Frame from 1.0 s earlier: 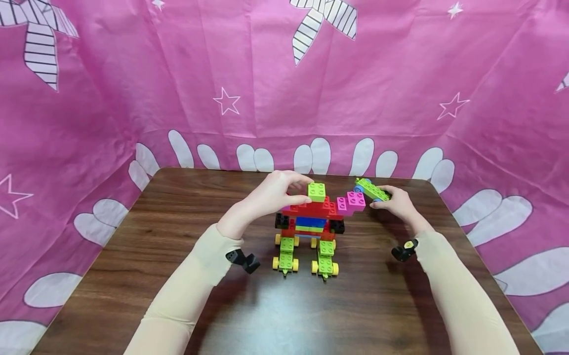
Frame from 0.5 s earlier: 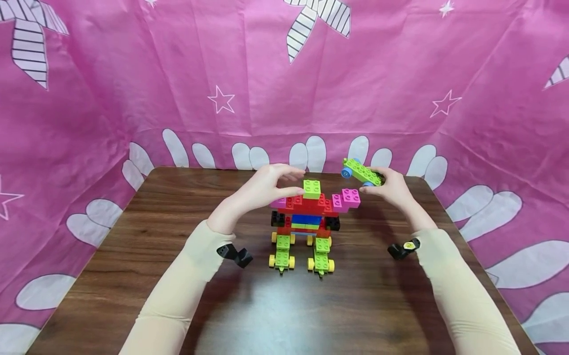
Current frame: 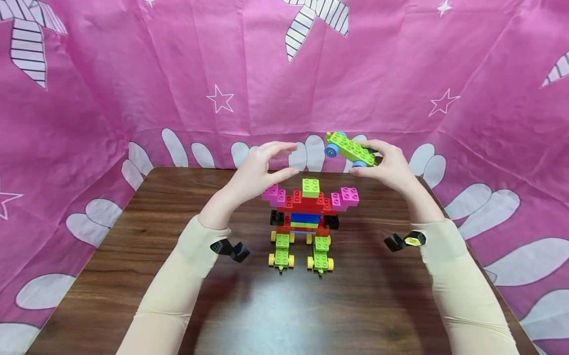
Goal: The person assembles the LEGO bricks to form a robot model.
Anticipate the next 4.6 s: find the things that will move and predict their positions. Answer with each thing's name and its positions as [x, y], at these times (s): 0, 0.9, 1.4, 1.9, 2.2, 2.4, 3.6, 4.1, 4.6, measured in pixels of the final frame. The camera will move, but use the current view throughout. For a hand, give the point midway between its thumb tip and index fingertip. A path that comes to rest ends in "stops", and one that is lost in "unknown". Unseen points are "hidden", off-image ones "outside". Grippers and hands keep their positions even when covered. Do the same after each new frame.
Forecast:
green LEGO car base with blue wheels: [350, 150] [316, 172] [314, 178] stops
left hand: [304, 159] [311, 160] [315, 169] [315, 175] stops
right hand: [360, 157] [324, 179] [322, 184] [322, 187] stops

